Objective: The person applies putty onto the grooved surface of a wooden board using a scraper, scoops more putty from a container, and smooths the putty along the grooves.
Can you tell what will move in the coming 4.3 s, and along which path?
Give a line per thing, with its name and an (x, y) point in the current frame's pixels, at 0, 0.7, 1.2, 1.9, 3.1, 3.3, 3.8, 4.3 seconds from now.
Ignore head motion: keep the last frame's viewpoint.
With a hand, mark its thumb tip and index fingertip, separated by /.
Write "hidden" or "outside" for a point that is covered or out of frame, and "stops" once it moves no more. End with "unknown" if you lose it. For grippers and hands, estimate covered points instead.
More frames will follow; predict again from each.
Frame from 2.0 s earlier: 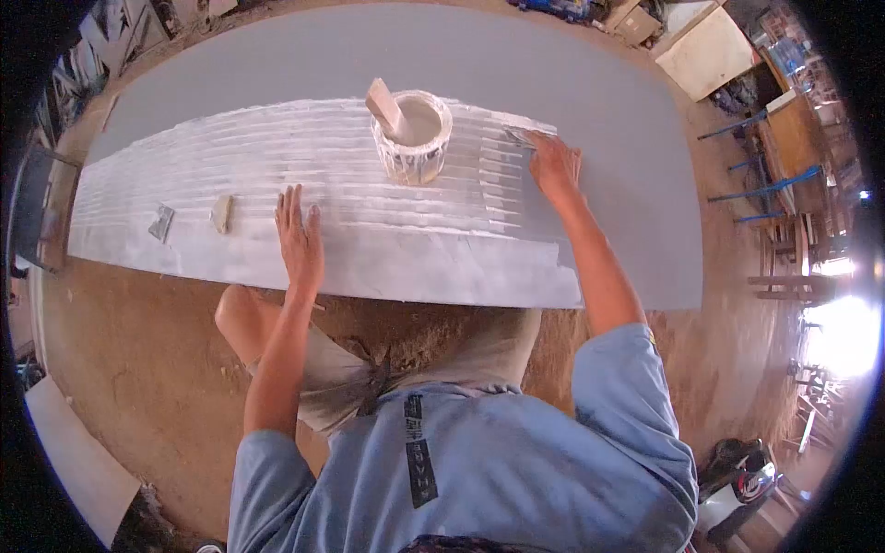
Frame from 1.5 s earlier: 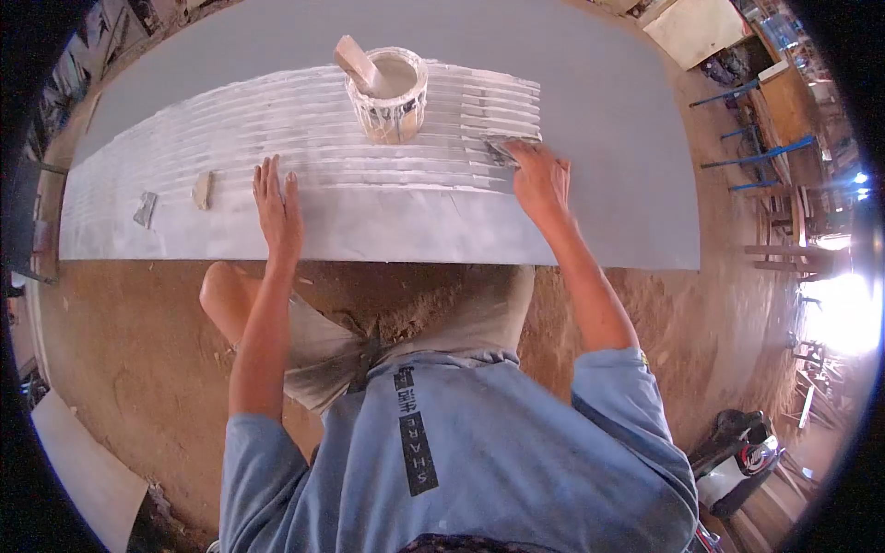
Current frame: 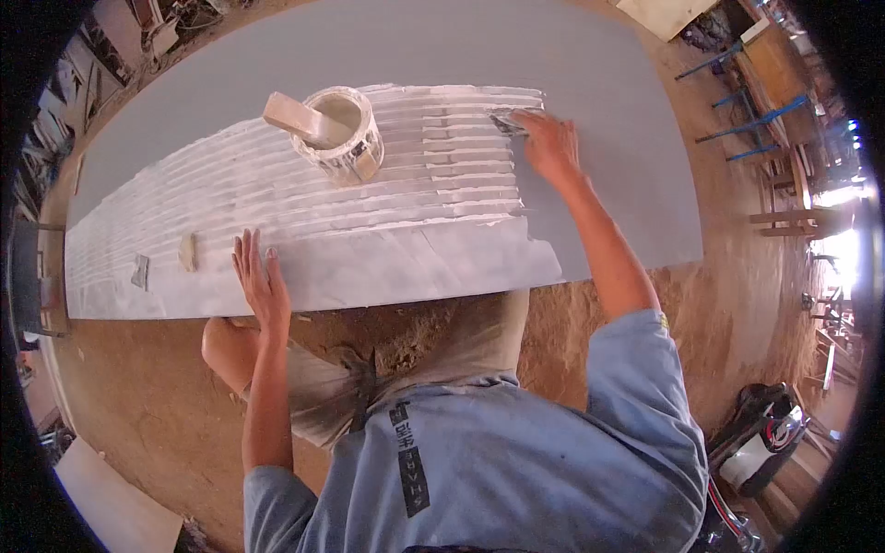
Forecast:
wide metal putty scraper: (514, 123) (531, 230) (558, 116) (548, 142) (554, 203) (555, 230) (547, 228) (536, 242)
right hand: (533, 138)/(514, 116) (551, 253)/(532, 226) (576, 136)/(562, 110) (569, 165)/(550, 139) (574, 222)/(557, 198) (582, 252)/(562, 222) (566, 242)/(545, 220) (558, 262)/(535, 239)

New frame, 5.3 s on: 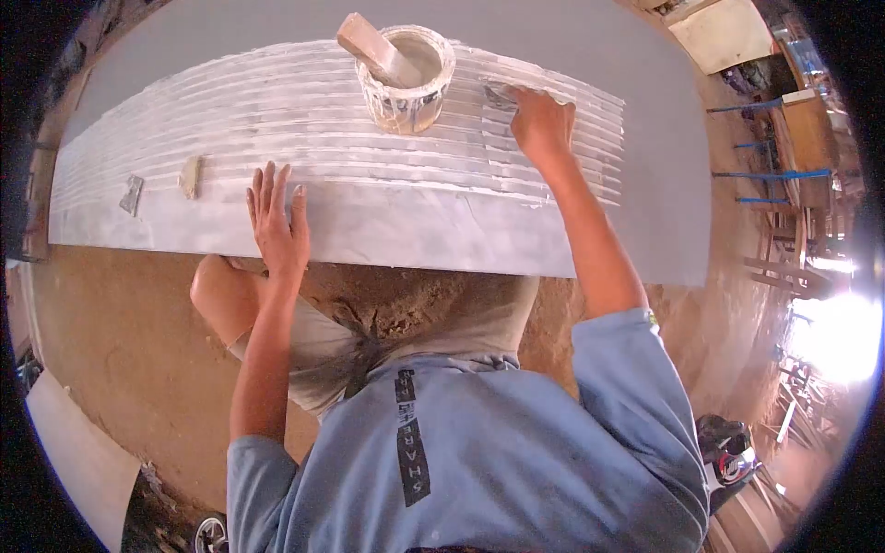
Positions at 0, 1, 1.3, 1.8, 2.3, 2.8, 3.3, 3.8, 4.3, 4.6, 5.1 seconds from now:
wide metal putty scraper: (506, 98) (544, 119) (525, 72) (521, 81) (519, 104) (521, 135) (503, 166) (497, 217) (473, 67) (397, 71) (415, 76)
left hand: (300, 190)/(286, 165) (299, 189)/(286, 166) (298, 186)/(285, 164) (301, 189)/(286, 167) (301, 189)/(285, 165) (303, 187)/(286, 165) (301, 190)/(285, 167) (300, 195)/(284, 170) (347, 152)/(318, 114) (246, 193)/(216, 170) (200, 180)/(171, 166)
right hand: (521, 118)/(511, 94) (563, 135)/(548, 110) (544, 86)/(529, 67) (535, 92)/(524, 78) (534, 118)/(517, 101) (534, 151)/(514, 133) (531, 185)/(509, 162) (525, 224)/(505, 203) (500, 97)/(471, 42) (460, 95)/(415, 49) (482, 143)/(506, 83)

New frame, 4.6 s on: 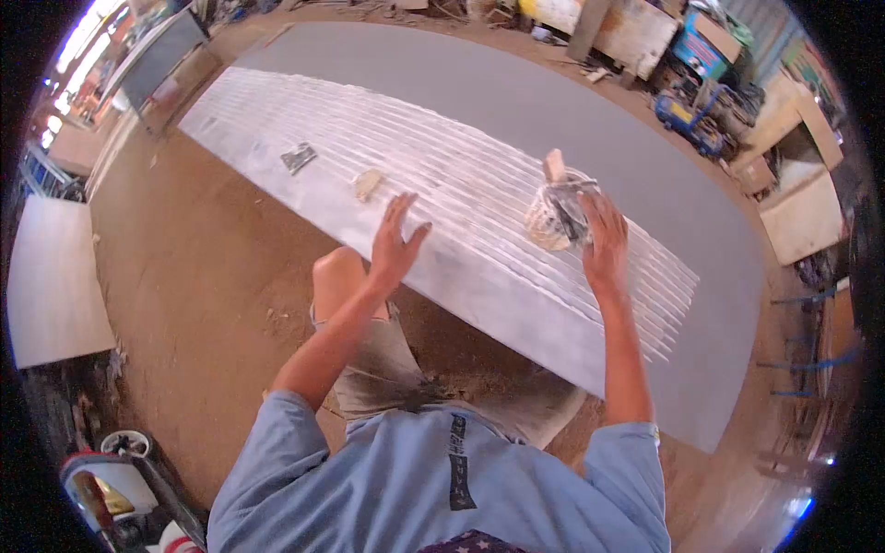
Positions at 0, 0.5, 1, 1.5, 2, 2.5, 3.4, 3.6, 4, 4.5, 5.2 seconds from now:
wide metal putty scraper: (571, 205) (579, 212) (579, 212) (579, 211) (482, 185) (448, 186) stops
white putty tub with wooden stick: (555, 213) (555, 213) (555, 213) (555, 200) (472, 182) (440, 179) stops
small beige sponge: (366, 184) (370, 184) (530, 314) (624, 365) (641, 306) (594, 230) (480, 122) (475, 118) (500, 124) (613, 187) (670, 242)
left hand: (426, 225)/(412, 195) (378, 191)/(359, 164) (519, 335)/(536, 279) (586, 229)/(532, 181) (488, 210)/(457, 170) (432, 210)/(418, 162) (373, 176)/(368, 164) (371, 178)/(368, 165) (371, 177)/(370, 166) (364, 182)/(372, 167) (364, 183)/(374, 163)
right hand: (601, 237)/(590, 196) (604, 274)/(632, 241) (530, 311)/(522, 303) (628, 362)/(625, 357) (641, 303)/(638, 294) (598, 233)/(593, 221) (471, 115)/(482, 119) (464, 117)/(478, 120) (491, 128)/(500, 132) (603, 193)/(613, 194) (664, 234)/(670, 237)

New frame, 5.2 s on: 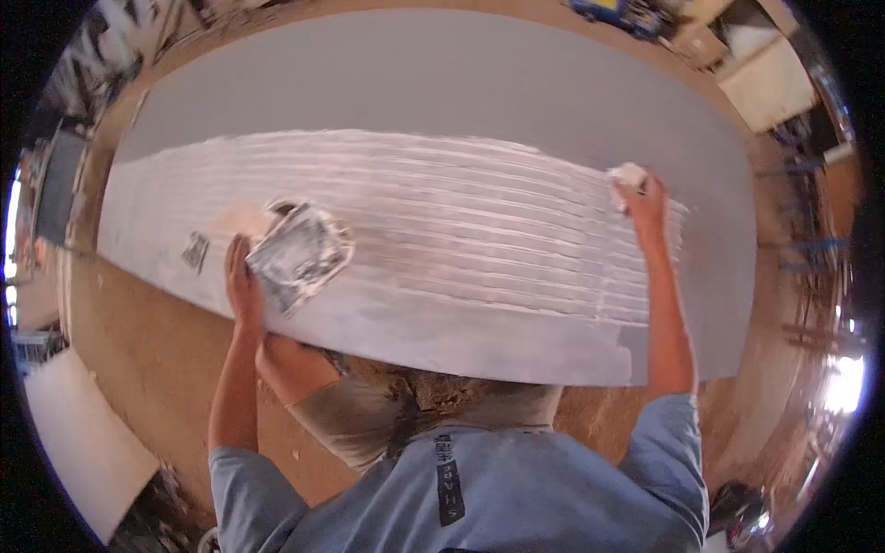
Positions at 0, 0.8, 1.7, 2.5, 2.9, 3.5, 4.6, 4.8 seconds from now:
small beige sponge: (628, 181) (419, 126) (613, 176) (465, 149) (619, 188) (552, 166) (614, 200) (669, 219)
left hand: (245, 263)/(245, 239) (250, 259)/(246, 242) (243, 260)/(242, 238) (246, 257)/(243, 236) (229, 271)/(228, 252) (245, 255)/(238, 237) (239, 272)/(232, 254) (232, 271)/(231, 255)
right hand: (616, 176)/(627, 174) (414, 147)/(425, 137) (600, 171)/(607, 174) (455, 167)/(468, 159) (606, 202)/(619, 196) (533, 172)/(547, 172) (602, 214)/(613, 199) (659, 228)/(669, 213)

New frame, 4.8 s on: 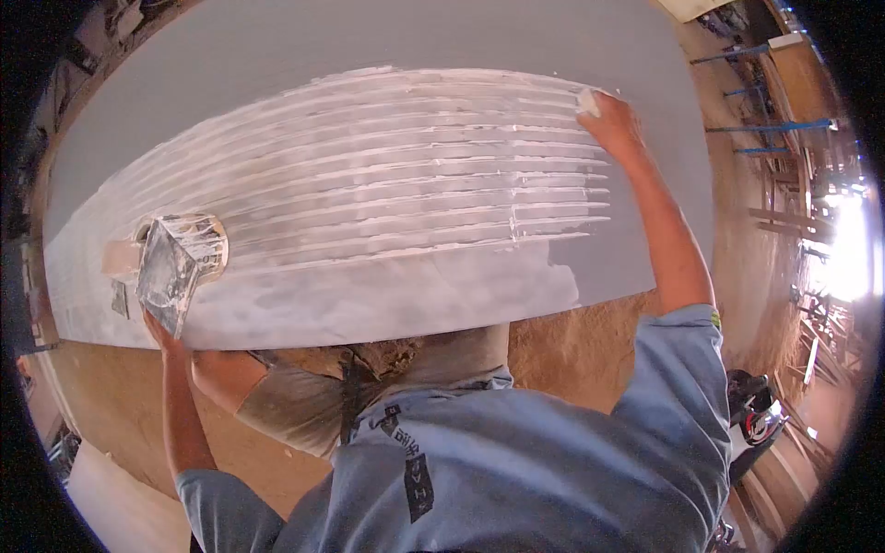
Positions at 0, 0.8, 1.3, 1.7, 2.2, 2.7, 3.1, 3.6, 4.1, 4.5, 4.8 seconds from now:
small beige sponge: (588, 104) (200, 156) (392, 109) (582, 116) (351, 130) (219, 165) (459, 121) (629, 140) (236, 180) (257, 170) (465, 139)
left hand: (154, 303)/(150, 288) (152, 286)/(140, 271) (152, 287)/(143, 270) (150, 300)/(146, 285) (150, 287)/(142, 270) stops
right hand: (578, 115)/(587, 98) (196, 174)/(212, 160) (387, 133)/(403, 114) (573, 127)/(583, 107) (330, 146)/(356, 145) (220, 186)/(230, 173) (449, 141)/(466, 130) (621, 149)/(633, 139) (233, 202)/(249, 186) (257, 195)/(269, 177) (456, 160)/(471, 145)

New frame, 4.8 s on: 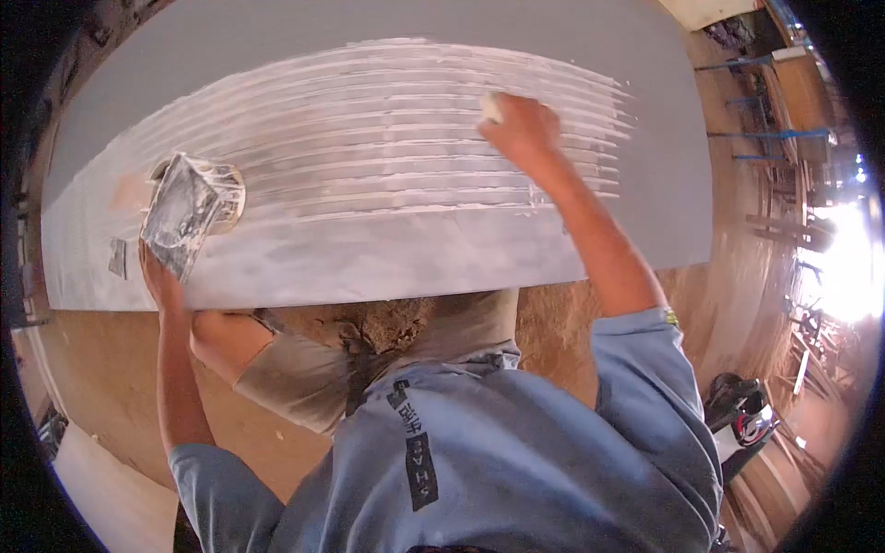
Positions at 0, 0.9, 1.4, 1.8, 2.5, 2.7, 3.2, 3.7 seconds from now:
small beige sponge: (492, 108) (294, 135) (388, 123) (542, 129) (308, 153) (258, 155) (497, 141) (656, 161)
right hand: (483, 125)/(496, 114) (283, 155)/(306, 144) (386, 144)/(393, 120) (536, 146)/(545, 123) (295, 173)/(319, 163) (258, 172)/(277, 158) (485, 154)/(498, 134) (642, 162)/(658, 155)

